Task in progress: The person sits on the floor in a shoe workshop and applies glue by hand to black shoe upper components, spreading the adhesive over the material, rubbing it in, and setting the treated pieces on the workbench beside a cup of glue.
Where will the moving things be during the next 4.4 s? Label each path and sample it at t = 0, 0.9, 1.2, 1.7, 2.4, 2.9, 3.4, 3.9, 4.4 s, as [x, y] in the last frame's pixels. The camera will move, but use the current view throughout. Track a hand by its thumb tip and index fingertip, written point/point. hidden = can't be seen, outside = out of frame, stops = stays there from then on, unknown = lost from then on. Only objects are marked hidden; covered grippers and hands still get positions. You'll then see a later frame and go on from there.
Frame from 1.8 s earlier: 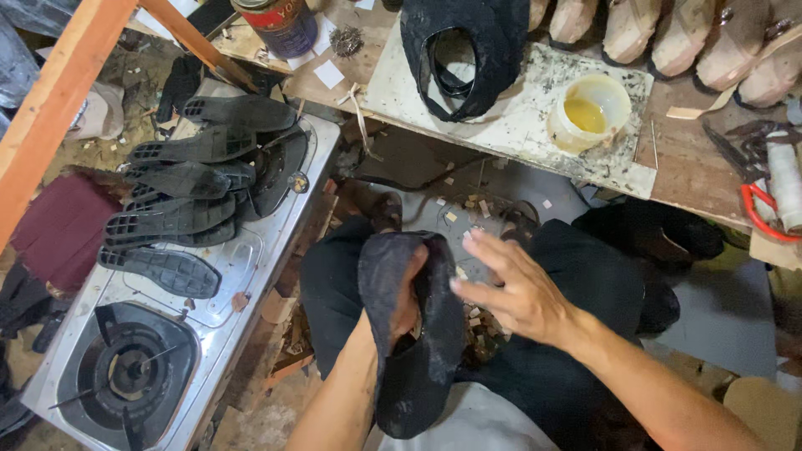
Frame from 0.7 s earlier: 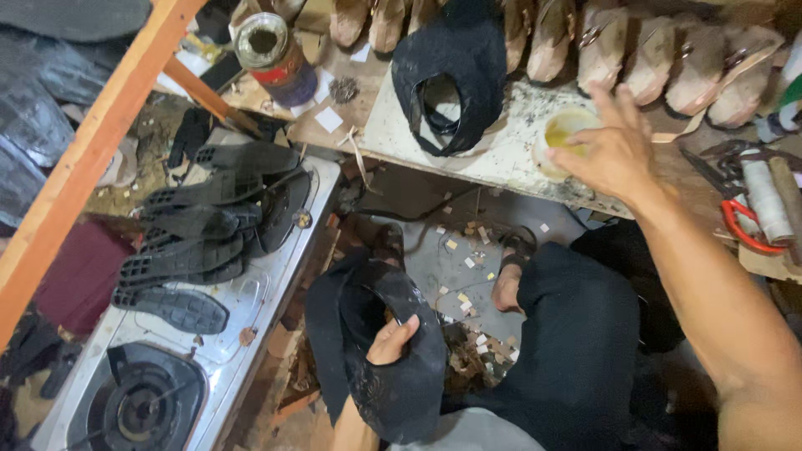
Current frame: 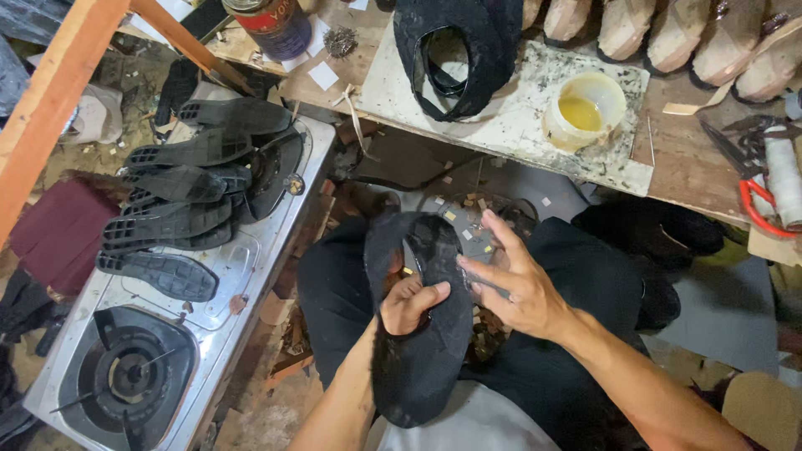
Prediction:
black shoe upper: [424, 323] [404, 314] [423, 315] [405, 320] [415, 322] [411, 329] [410, 322] [410, 324] [412, 331]
left hand: [444, 283]/[457, 287] [410, 261]/[422, 250] [434, 285]/[446, 285] [412, 288]/[424, 303] [434, 288]/[449, 285] [438, 298]/[449, 281] [431, 286]/[442, 280] [433, 287]/[445, 282] [424, 282]/[433, 279]
right hand: [479, 289]/[463, 264] [483, 305]/[463, 290] [478, 295]/[469, 250] [544, 150]/[564, 119] [481, 314]/[458, 291] [493, 290]/[469, 287] [487, 303]/[466, 299] [488, 290]/[462, 284] [470, 315]/[461, 263]

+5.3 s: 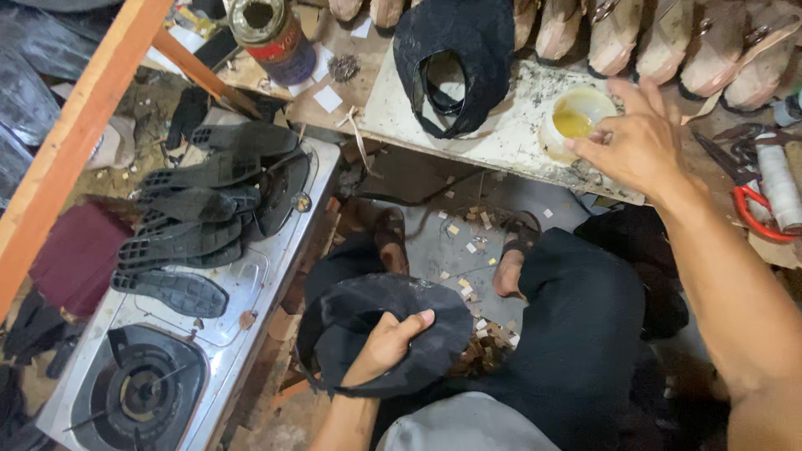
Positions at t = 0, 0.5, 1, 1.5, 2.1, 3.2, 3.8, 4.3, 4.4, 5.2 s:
black shoe upper: [399, 338] [413, 338] [405, 345] [406, 342] [402, 364] [419, 357] [416, 356] [414, 350] [410, 349] [418, 329]
left hand: [428, 314]/[442, 321] [447, 327]/[460, 312] [439, 333]/[452, 324] [441, 326]/[455, 319] [413, 299]/[424, 310] [432, 301]/[446, 291] [428, 300]/[444, 302] [426, 294]/[441, 287] [425, 289]/[443, 288] [415, 285]/[425, 284]
right hand: [565, 149]/[586, 139] [503, 326]/[474, 308] [502, 321]/[485, 318] [502, 323]/[481, 308] [520, 271]/[505, 252] [498, 271]/[469, 252] [497, 274]/[471, 252] [488, 290]/[466, 263] [482, 285]/[469, 254] [542, 160]/[556, 122]

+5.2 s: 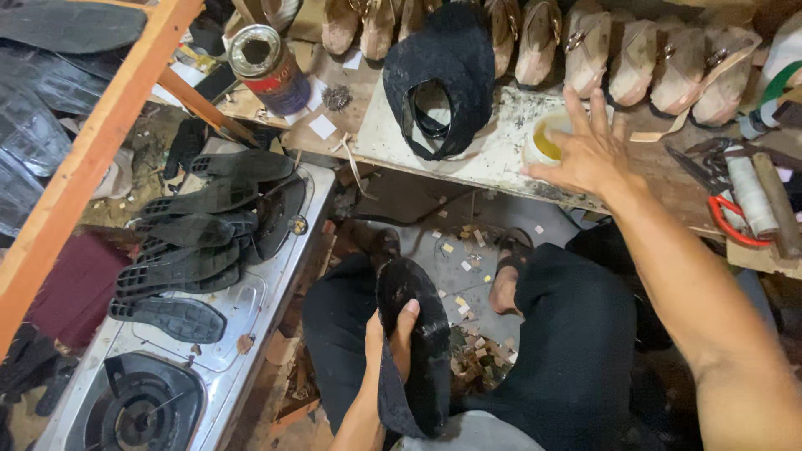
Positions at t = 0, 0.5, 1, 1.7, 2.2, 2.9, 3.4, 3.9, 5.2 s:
black shoe upper: [416, 347] [425, 346] [427, 361] [430, 345] [427, 349] [433, 336] [412, 334] [426, 329] [405, 314]
left hand: [411, 302]/[421, 301] [428, 299]/[444, 288] [436, 318]/[452, 298] [436, 309]/[438, 293] [441, 316]/[460, 314] [439, 302]/[444, 290] [429, 324]/[435, 325] [441, 318]/[435, 328] [422, 312]/[420, 300]
right hand: [529, 178]/[540, 142] [500, 289]/[492, 263] [481, 309]/[456, 296] [474, 320]/[466, 287] [489, 317]/[465, 310] [481, 327]/[468, 292] [546, 180]/[555, 148] [524, 227]/[526, 214] [541, 204]/[540, 176]

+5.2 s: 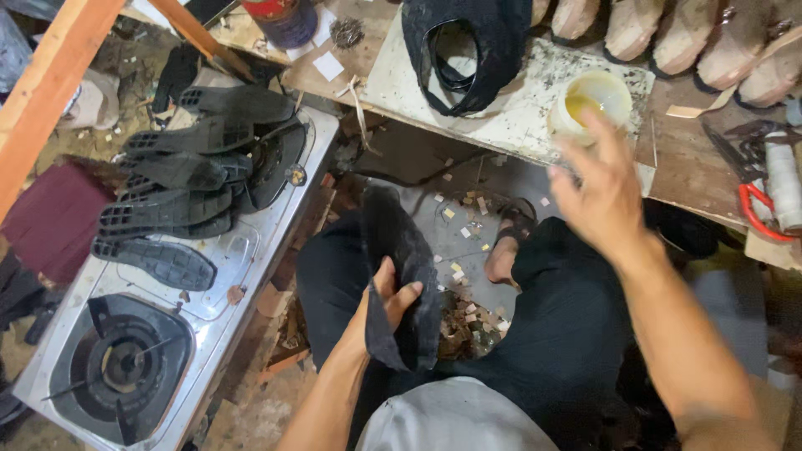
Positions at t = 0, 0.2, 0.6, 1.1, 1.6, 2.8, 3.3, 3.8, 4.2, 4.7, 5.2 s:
black shoe upper: [401, 278] [398, 281] [400, 275] [404, 264] [398, 288] [405, 256] [411, 272] [420, 268] [415, 265] [412, 265] [424, 273]
left hand: [419, 277]/[417, 265] [413, 278]/[414, 278] [420, 275]/[429, 276] [432, 273]/[448, 268] [399, 280]/[401, 270] [429, 271]/[441, 270] [426, 280]/[439, 278] [437, 281]/[449, 280] [430, 272]/[437, 253] [429, 269]/[438, 263] [433, 275]/[444, 285]
right hand: [556, 176]/[560, 146] [578, 150]/[592, 128] [541, 192]/[552, 186] [483, 310]/[459, 299] [557, 161]/[567, 131] [479, 317]/[461, 316] [545, 143]/[565, 102] [528, 239]/[522, 225] [488, 312]/[465, 299] [481, 313]/[458, 309] [481, 340]/[449, 342]

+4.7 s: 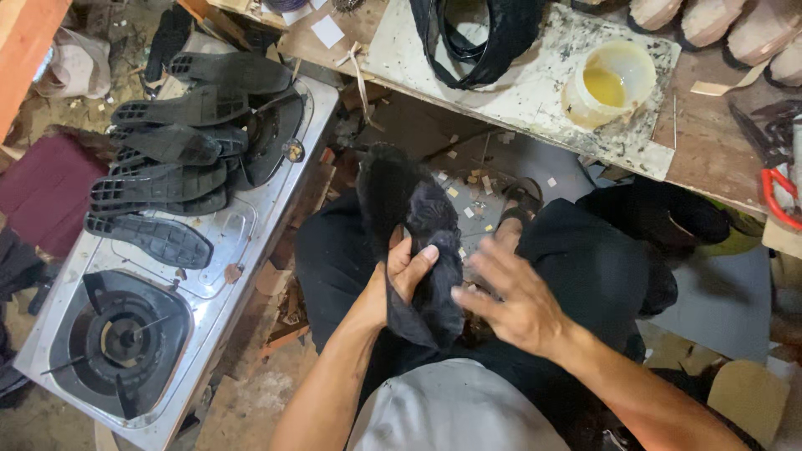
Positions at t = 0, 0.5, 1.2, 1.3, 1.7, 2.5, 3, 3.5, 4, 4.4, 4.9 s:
black shoe upper: [414, 246] [426, 255] [413, 268] [390, 269] [320, 283] [384, 260] [663, 283] [621, 276] [630, 270] [668, 281] [668, 281]
left hand: [431, 250]/[441, 244] [435, 257]/[446, 267] [426, 257]/[436, 256] [430, 260]/[433, 260] [391, 246]/[403, 242] [392, 262]/[394, 272] [404, 272]/[412, 268] [393, 277]/[398, 273] [400, 279]/[405, 276] [429, 263]/[436, 261] [472, 230]/[481, 204]
right hand: [483, 296]/[460, 292] [482, 323]/[450, 325] [486, 320]/[469, 319] [491, 320]/[470, 310] [480, 322]/[472, 293] [457, 320]/[499, 250] [699, 320]/[758, 317] [684, 278]/[685, 286] [612, 283]/[627, 285] [628, 281]/[627, 240] [580, 282]/[550, 224]

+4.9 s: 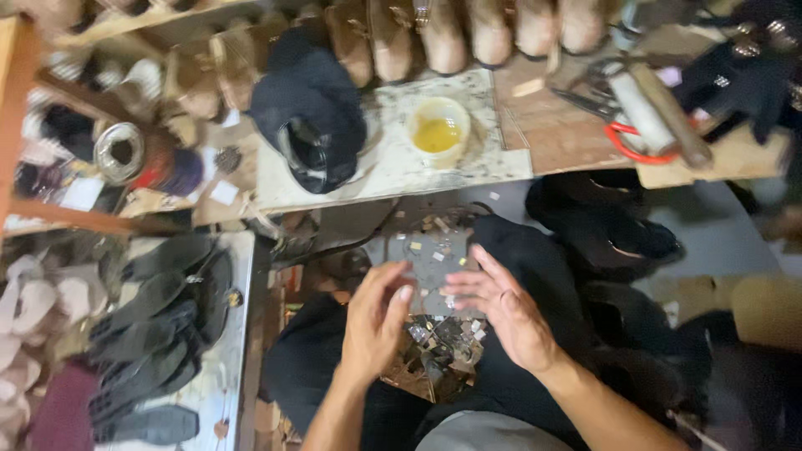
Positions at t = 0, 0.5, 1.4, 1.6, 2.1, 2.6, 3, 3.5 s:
black shoe upper: [309, 115] [309, 116] [357, 388] [311, 422] [342, 426] [358, 439] [363, 431] [363, 422]
left hand: [406, 291]/[406, 264] [323, 187]/[337, 182] [370, 350]/[369, 346] [359, 355]/[366, 344] [381, 322]/[390, 313] [392, 329]/[395, 320] [390, 327]/[393, 317] [348, 334]/[351, 319]
right hand: [513, 295]/[476, 250] [508, 320]/[499, 299] [441, 170]/[445, 124] [454, 153]/[464, 124] [441, 335]/[424, 313] [446, 329]/[405, 322] [455, 329]/[415, 334] [450, 189]/[442, 165]

